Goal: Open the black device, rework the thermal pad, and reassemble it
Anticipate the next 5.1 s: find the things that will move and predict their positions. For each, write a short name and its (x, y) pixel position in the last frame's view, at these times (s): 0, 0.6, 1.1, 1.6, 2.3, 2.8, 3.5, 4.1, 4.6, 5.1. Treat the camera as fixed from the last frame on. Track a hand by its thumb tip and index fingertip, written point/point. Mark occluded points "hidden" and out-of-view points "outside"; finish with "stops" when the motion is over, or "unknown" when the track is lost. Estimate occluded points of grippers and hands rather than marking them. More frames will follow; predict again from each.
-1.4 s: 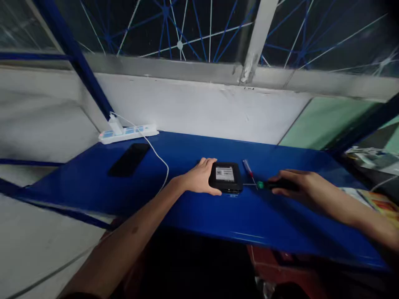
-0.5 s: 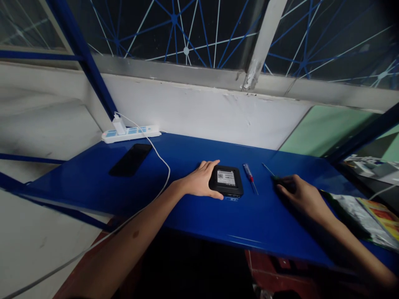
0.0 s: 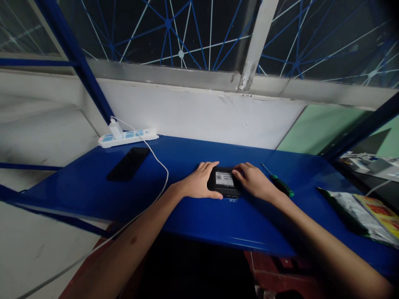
black device cover with label and metal plate: (224, 180) (226, 181) (225, 182) (226, 182) (230, 180) (235, 174) (233, 177) (240, 178) (235, 165) (231, 164)
black device shell with green circuit board: (226, 194) (224, 195) (223, 196) (224, 196) (226, 194) (201, 179) (193, 173) stops
left hand: (223, 201)/(220, 162) (222, 202)/(221, 164) (221, 204)/(221, 165) (221, 204)/(220, 165) (218, 208)/(217, 159) (191, 201)/(193, 156) (209, 199)/(209, 161) (238, 201)/(247, 166) (239, 185)/(245, 151) (235, 184)/(233, 147)
right hand: (235, 170)/(234, 171) (223, 164)/(234, 173) (221, 160)/(233, 173) (228, 204)/(227, 168) (234, 200)/(237, 163) (238, 192)/(243, 157) (236, 195)/(240, 159) (237, 197)/(241, 158) (235, 186)/(246, 142) (228, 191)/(239, 146)

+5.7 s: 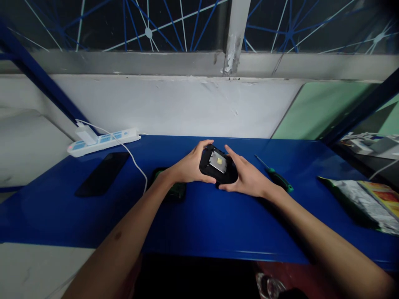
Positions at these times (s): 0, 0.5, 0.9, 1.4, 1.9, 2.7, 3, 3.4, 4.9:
small red and blue screwdriver: (243, 173) (243, 173) (243, 173) (243, 173) (247, 166) (254, 164) (246, 167) (240, 168) (230, 173)
black device cover with label and metal plate: (218, 164) (218, 163) (219, 165) (211, 155) (212, 158) (225, 195) stops
left hand: (216, 183)/(213, 141) (213, 180)/(211, 141) (214, 185)/(215, 143) (211, 174)/(203, 134) (213, 179)/(203, 138) (225, 227)/(224, 179) (225, 223)/(225, 179) stops
right hand: (220, 189)/(225, 145) (221, 185)/(230, 144) (224, 187)/(227, 144) (234, 162)/(238, 140) (240, 163)/(239, 153) (240, 160)/(252, 141) (236, 165)/(247, 147) (235, 166)/(246, 148) (241, 163)/(244, 151)

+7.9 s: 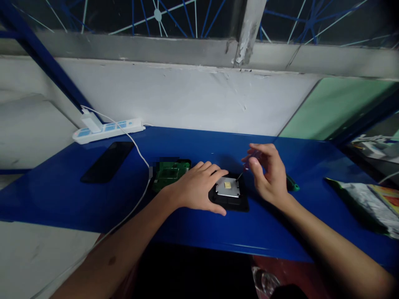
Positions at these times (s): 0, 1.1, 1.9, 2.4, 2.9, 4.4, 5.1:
small red and blue screwdriver: (247, 165) (247, 165) (247, 166) (248, 166) (247, 166) (248, 165) (248, 155)
left hand: (226, 218)/(229, 174) (226, 217)/(228, 175) (226, 217)/(229, 175) (227, 218)/(228, 175) (226, 217)/(229, 176) (225, 219)/(229, 176) (225, 192)/(222, 161)
right hand: (250, 161)/(249, 147) (251, 162)/(250, 145) (247, 163)/(248, 148) (249, 162)/(250, 146) (255, 160)/(251, 146) (254, 158)/(251, 143) (255, 155)/(259, 143)

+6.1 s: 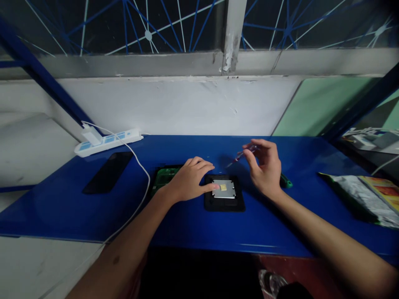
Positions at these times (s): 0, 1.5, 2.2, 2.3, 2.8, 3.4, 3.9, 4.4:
small red and blue screwdriver: (241, 155) (243, 177) stops
left hand: (218, 187)/(216, 169) (221, 220)/(225, 179) stops
right hand: (245, 152)/(251, 142) (244, 171)/(243, 161) (241, 170)/(237, 162) (245, 170)/(237, 162) (251, 168)/(240, 162) (236, 174)/(237, 163) stops

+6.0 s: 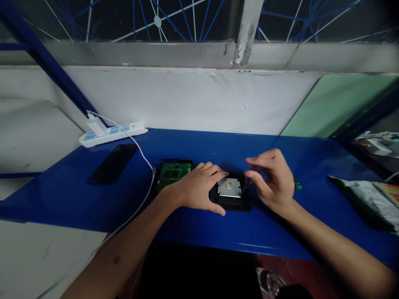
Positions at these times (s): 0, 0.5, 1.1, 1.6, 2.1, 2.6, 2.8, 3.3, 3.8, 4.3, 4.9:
small red and blue screwdriver: (250, 178) (250, 178) (250, 178) (251, 178) (252, 177) (254, 178) (251, 179) (252, 178) (254, 175) (253, 174) (243, 160)
left hand: (225, 218)/(231, 177) (226, 218)/(230, 177) (226, 218)/(230, 176) (226, 218)/(231, 176) (226, 218)/(231, 176) (226, 218)/(231, 177) (226, 218)/(231, 177) (226, 218)/(230, 176) (225, 217)/(231, 177) (227, 218)/(230, 177) (223, 177)/(219, 171)
right hand: (245, 172)/(246, 162) (247, 170)/(246, 162) (247, 172)/(247, 161) (257, 171)/(249, 162) (260, 173)/(249, 162) (263, 169)/(253, 162) (248, 172)/(249, 166) (252, 170)/(250, 163) (261, 165)/(250, 157) (256, 164)/(250, 153) (255, 154)/(258, 149)

